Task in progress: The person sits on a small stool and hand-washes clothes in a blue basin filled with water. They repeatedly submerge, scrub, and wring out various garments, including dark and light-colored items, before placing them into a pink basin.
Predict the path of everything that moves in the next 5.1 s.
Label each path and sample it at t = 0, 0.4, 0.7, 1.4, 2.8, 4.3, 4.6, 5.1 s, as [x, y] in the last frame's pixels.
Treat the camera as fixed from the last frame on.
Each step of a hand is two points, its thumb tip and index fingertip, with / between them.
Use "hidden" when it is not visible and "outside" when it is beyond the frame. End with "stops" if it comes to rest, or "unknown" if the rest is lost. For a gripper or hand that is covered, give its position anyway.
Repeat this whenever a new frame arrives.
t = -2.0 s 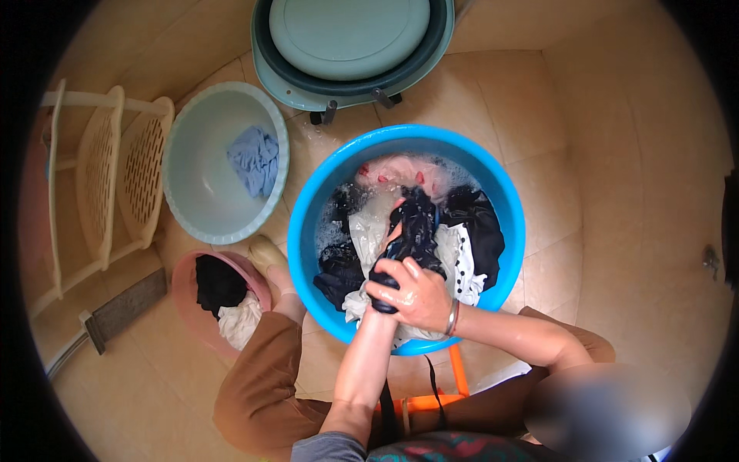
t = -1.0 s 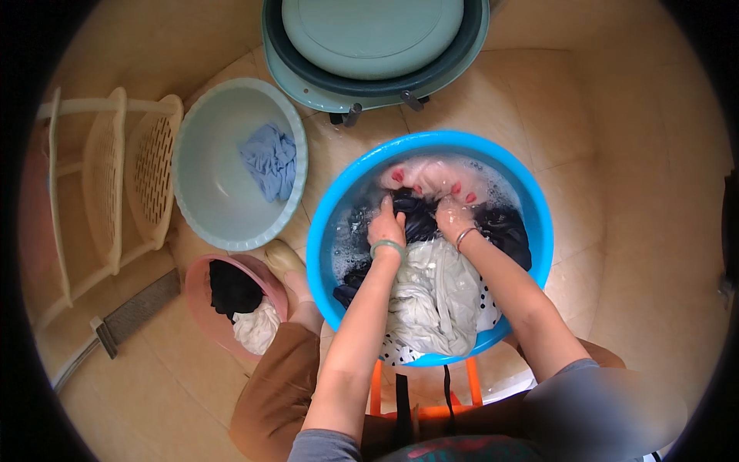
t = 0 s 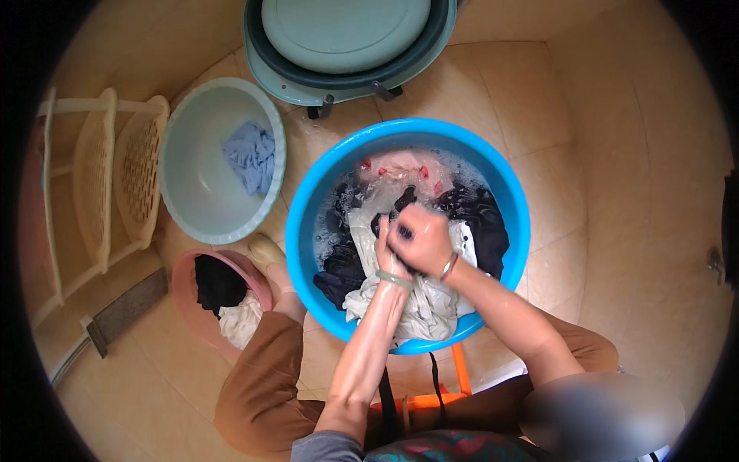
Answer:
dark navy garment with blue trim: [398, 217] [391, 196] [393, 207] [407, 227] [394, 231] [392, 213] [402, 232] [424, 253]
left hand: [382, 220]/[398, 215] [393, 210]/[356, 198] [378, 190]/[352, 179] [382, 222]/[396, 214] [381, 211]/[393, 196] [374, 198]/[375, 185] [379, 219]/[392, 206] [385, 230]/[400, 222]
right hand: [397, 226]/[404, 224] [412, 211]/[409, 188] [405, 195]/[406, 188] [370, 285]/[375, 274] [364, 318]/[369, 303] [384, 266]/[382, 253] [362, 321]/[364, 297] [430, 210]/[438, 210]

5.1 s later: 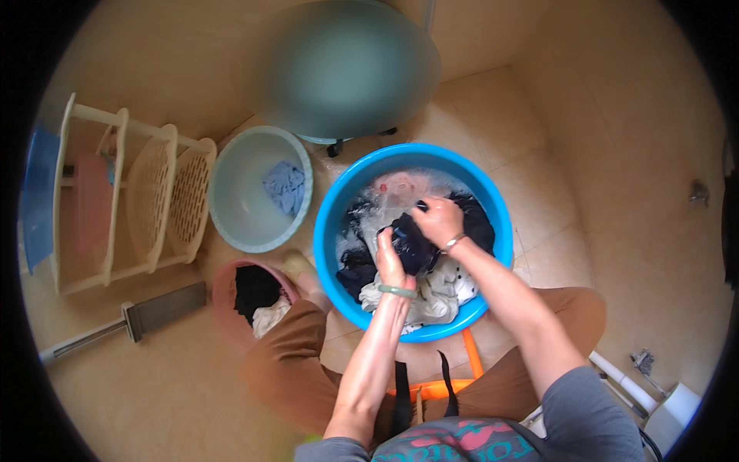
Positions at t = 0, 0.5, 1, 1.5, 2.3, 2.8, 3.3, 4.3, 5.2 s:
dark navy garment with blue trim: [413, 243] [427, 221] [394, 221] [396, 250] [391, 252] [432, 244] [414, 239] [510, 232] [409, 230]
left hand: [381, 228]/[394, 223] [388, 240]/[371, 223] [399, 234]/[410, 220] [397, 255]/[407, 249] [364, 232]/[397, 226] [362, 239]/[376, 247] [384, 207]/[432, 209] [424, 246]/[412, 227] [421, 234]/[402, 194]
right hand: [410, 206]/[419, 208] [450, 197]/[444, 197] [442, 202]/[423, 192] [434, 231]/[432, 239] [423, 252]/[418, 240] [482, 205]/[476, 205] [408, 259]/[421, 243] [621, 210]/[601, 211] [434, 235]/[419, 220]

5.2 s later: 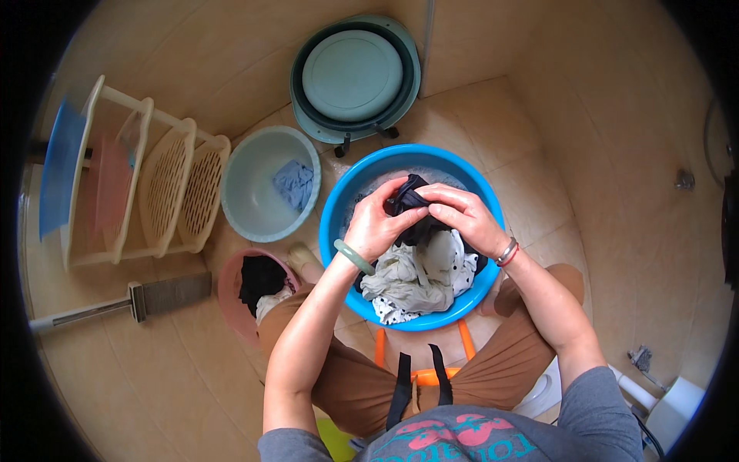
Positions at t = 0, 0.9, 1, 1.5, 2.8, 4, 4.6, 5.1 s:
dark navy garment with blue trim: [411, 208] [430, 217] [405, 238] [420, 266] [384, 209] [405, 224] stops
left hand: [421, 212]/[407, 179] [396, 204]/[412, 219] [408, 211]/[419, 220] [420, 267]/[431, 246] [389, 213]/[385, 204] [413, 236]/[424, 230] stops
right hand: [432, 209]/[420, 198] [436, 236]/[426, 211] [414, 284]/[400, 258] [431, 248]/[424, 229] [403, 202]/[408, 195] [412, 249]/[416, 248] [403, 258]/[408, 257] [403, 238]/[407, 236]

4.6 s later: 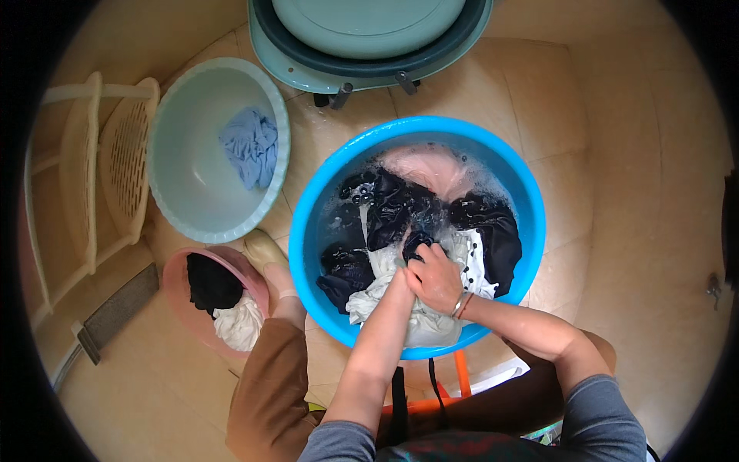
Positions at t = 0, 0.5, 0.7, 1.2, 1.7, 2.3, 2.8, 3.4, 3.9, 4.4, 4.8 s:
dark navy garment with blue trim: [406, 214] [408, 208] [403, 207] [413, 216] [402, 194] [411, 207] [403, 241] [397, 210] [419, 243] [424, 241] [404, 217]
left hand: [416, 226]/[429, 217] [414, 219]/[428, 214] [412, 225]/[427, 219] [439, 229]/[437, 222] [398, 226]/[404, 192] [385, 213]/[368, 196] [381, 213]/[408, 211] [381, 200]/[371, 192] [402, 207]/[406, 194] [397, 213]/[411, 210] [386, 204]/[374, 190]
right hand: [408, 274]/[415, 272] [410, 241]/[416, 239] [407, 239]/[414, 239] [459, 223]/[467, 213] [420, 220]/[419, 190] [433, 234]/[418, 209] [381, 275]/[390, 270] [419, 207]/[409, 191] [387, 315]/[379, 297] [426, 190]/[425, 195] [416, 207]/[416, 193]

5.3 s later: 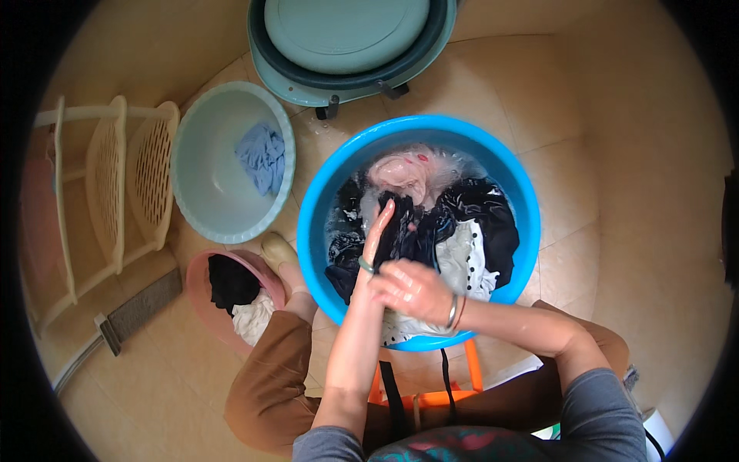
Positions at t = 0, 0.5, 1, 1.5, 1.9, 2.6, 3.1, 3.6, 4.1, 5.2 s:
dark navy garment with blue trim: [411, 233] [423, 227] [408, 198] [413, 198] [426, 285] [481, 282] [473, 288] [475, 332] [470, 301] [464, 342]
left hand: [392, 207]/[400, 200] [389, 205]/[399, 204] [416, 217]/[398, 187] [407, 219]/[386, 209] [398, 223]/[433, 221] [460, 294]/[480, 283] [497, 315]/[455, 272] [459, 296]/[491, 297] [418, 262]/[461, 249] [482, 363]/[495, 381]
right hand: [381, 294]/[379, 282] [424, 186]/[429, 190] [433, 190]/[435, 180] [440, 203]/[436, 177] [429, 352]/[419, 343] [517, 231]/[467, 227] [463, 259]/[471, 239] [551, 301]/[482, 264] [507, 273]/[506, 250] [479, 259]/[439, 277]

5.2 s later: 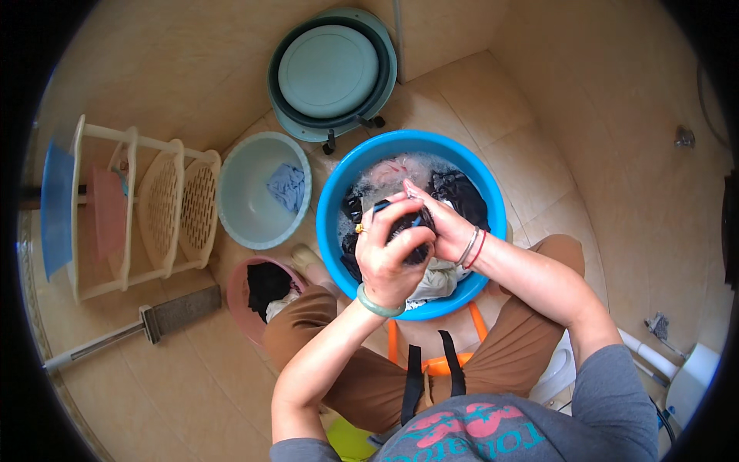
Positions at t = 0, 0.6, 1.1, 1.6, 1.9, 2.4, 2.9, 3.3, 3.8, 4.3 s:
dark navy garment with blue trim: [411, 229] [426, 259] [429, 267] [426, 265] [433, 198] [389, 189] [384, 197] [228, 253] [236, 323] [262, 321]
left hand: [426, 239]/[428, 236] [462, 301]/[461, 301] [461, 299]/[462, 288] [455, 282]/[460, 274] [445, 234]/[447, 223] [336, 160]/[369, 160] [336, 177]/[365, 187] [189, 248]/[223, 214] [222, 322]/[231, 309] [243, 329]/[256, 331]
right hand: [410, 180]/[391, 197] [380, 220]/[407, 243] [379, 245]/[405, 263] [380, 237]/[399, 250] [425, 162]/[425, 179] [421, 183]/[420, 157] [407, 141]/[374, 150] [228, 264]/[224, 245] [239, 327]/[228, 303] [216, 301]/[232, 304]

